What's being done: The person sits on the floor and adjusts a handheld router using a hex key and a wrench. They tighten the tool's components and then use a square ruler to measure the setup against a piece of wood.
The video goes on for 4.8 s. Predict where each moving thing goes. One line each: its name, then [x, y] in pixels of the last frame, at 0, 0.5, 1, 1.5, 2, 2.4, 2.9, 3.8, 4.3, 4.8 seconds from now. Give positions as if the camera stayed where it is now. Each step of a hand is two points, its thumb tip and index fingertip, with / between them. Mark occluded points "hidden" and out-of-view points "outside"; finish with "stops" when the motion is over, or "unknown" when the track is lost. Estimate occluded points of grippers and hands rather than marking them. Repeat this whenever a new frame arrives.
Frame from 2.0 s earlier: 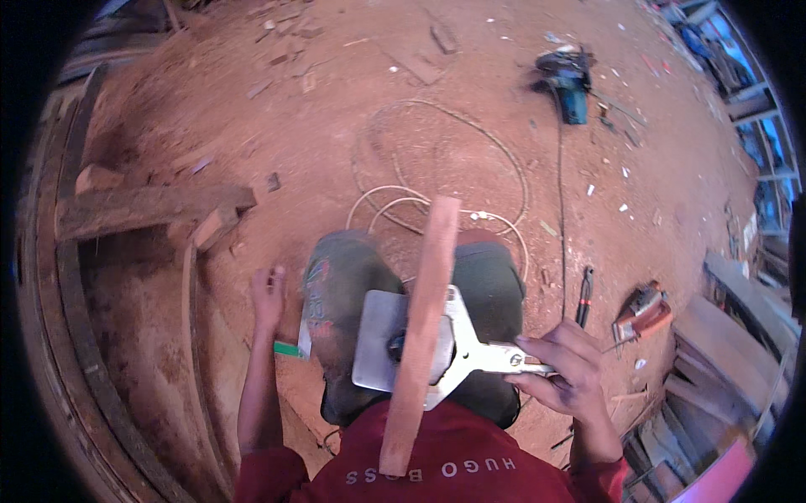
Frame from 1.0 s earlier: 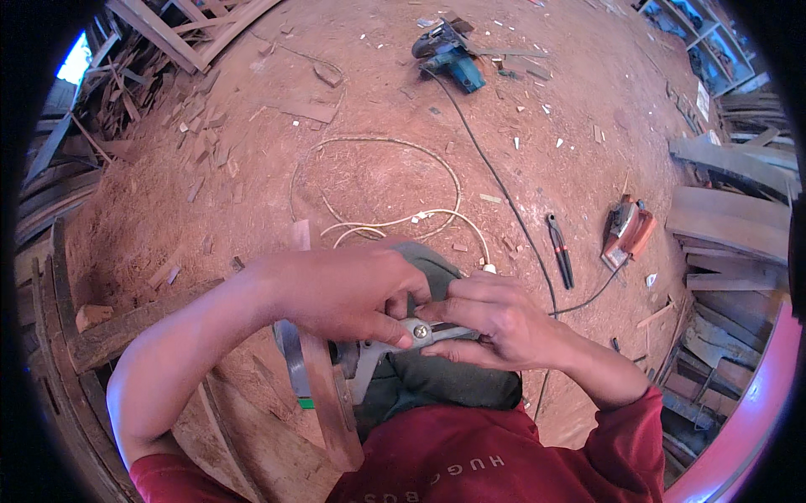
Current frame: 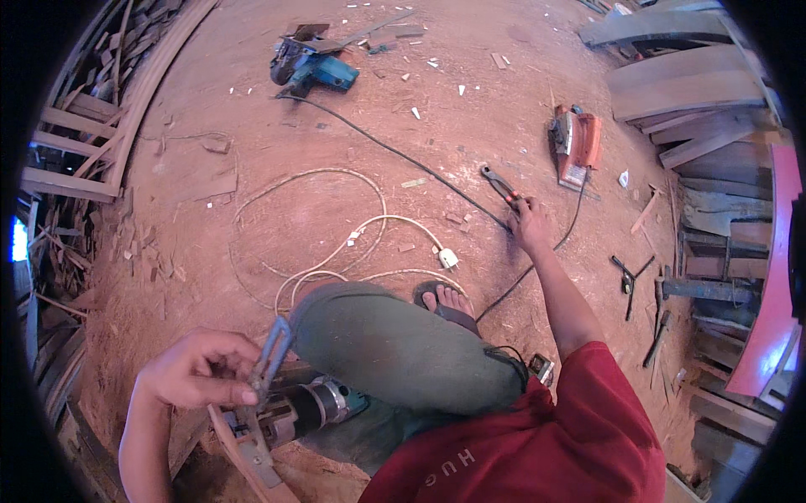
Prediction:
teal and silver trim router with wooden guide fence: [290, 412] [269, 424] [261, 433] [262, 439] [264, 441] [265, 440] [280, 428] [259, 437] [250, 450] [260, 453]
pincers with black and orange handles: [506, 192] [506, 192] [506, 192] [506, 192] [506, 192] [506, 192] [506, 192] [470, 207] [352, 331] [327, 345]
left hand: [252, 402]/[261, 368] [240, 404]/[252, 372] [242, 414]/[255, 366] [245, 419]/[259, 368] [245, 424]/[260, 374] [246, 424]/[258, 377] [236, 412]/[243, 368] [229, 412]/[221, 369] [238, 430]/[212, 380] [250, 436]/[219, 394]
right hand: [517, 218]/[521, 200] [291, 385]/[282, 358] [259, 391]/[254, 385] [264, 406]/[255, 388] [264, 406]/[255, 398] [260, 397]/[259, 406] [364, 250]/[358, 229] [485, 241]/[475, 219] [394, 373]/[376, 355] [370, 361]/[338, 349]

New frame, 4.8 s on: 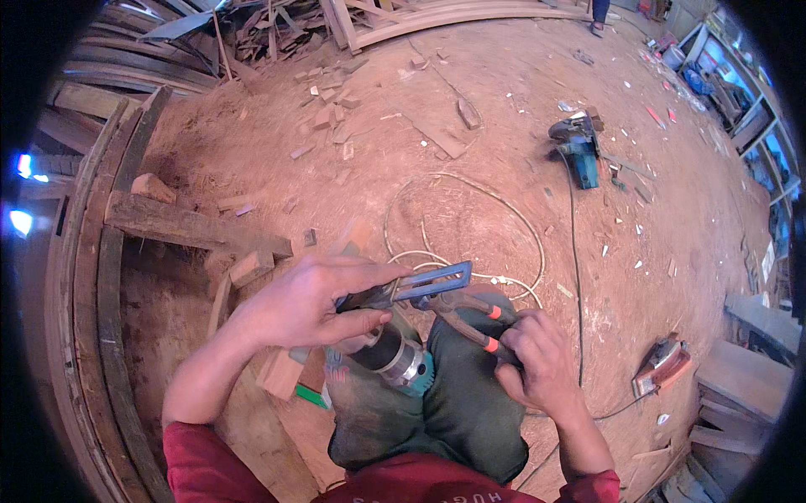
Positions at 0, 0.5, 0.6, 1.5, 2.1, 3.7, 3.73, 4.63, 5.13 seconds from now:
teal and silver trim router with wooden guide fence: [369, 342] [366, 341] [365, 340] [356, 341] [356, 339] [344, 344] [347, 343] [381, 342] [363, 337]
pincers with black and orange handles: [479, 327] [472, 327] [471, 327] [457, 323] [456, 323] [445, 312] [444, 311] [612, 467] hidden
left hand: [380, 323]/[403, 272] [375, 321]/[401, 269] [371, 320]/[397, 269] [365, 314]/[388, 269] [368, 314]/[389, 268] [364, 315]/[376, 268] [364, 313]/[374, 267] [372, 300]/[395, 254] [365, 283]/[385, 250]
right hand: [502, 364]/[505, 338] [499, 363]/[499, 341] [498, 364]/[499, 342] [487, 361]/[469, 297] [482, 360]/[471, 298] [472, 351]/[458, 324] [473, 350]/[458, 322] [610, 471]/[614, 480] [387, 372]/[409, 303]

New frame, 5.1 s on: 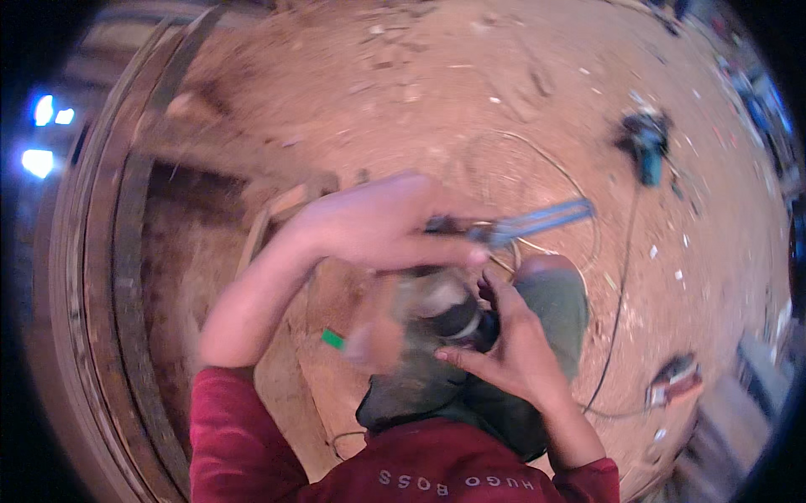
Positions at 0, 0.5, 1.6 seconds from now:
teal and silver trim router with wooden guide fence: [441, 306] [568, 217] [622, 278]
left hand: [464, 249]/[485, 215] [383, 340]/[376, 340] [385, 320]/[375, 308]
right hand: [454, 345]/[492, 274] [528, 253]/[550, 228] [608, 297]/[601, 311]

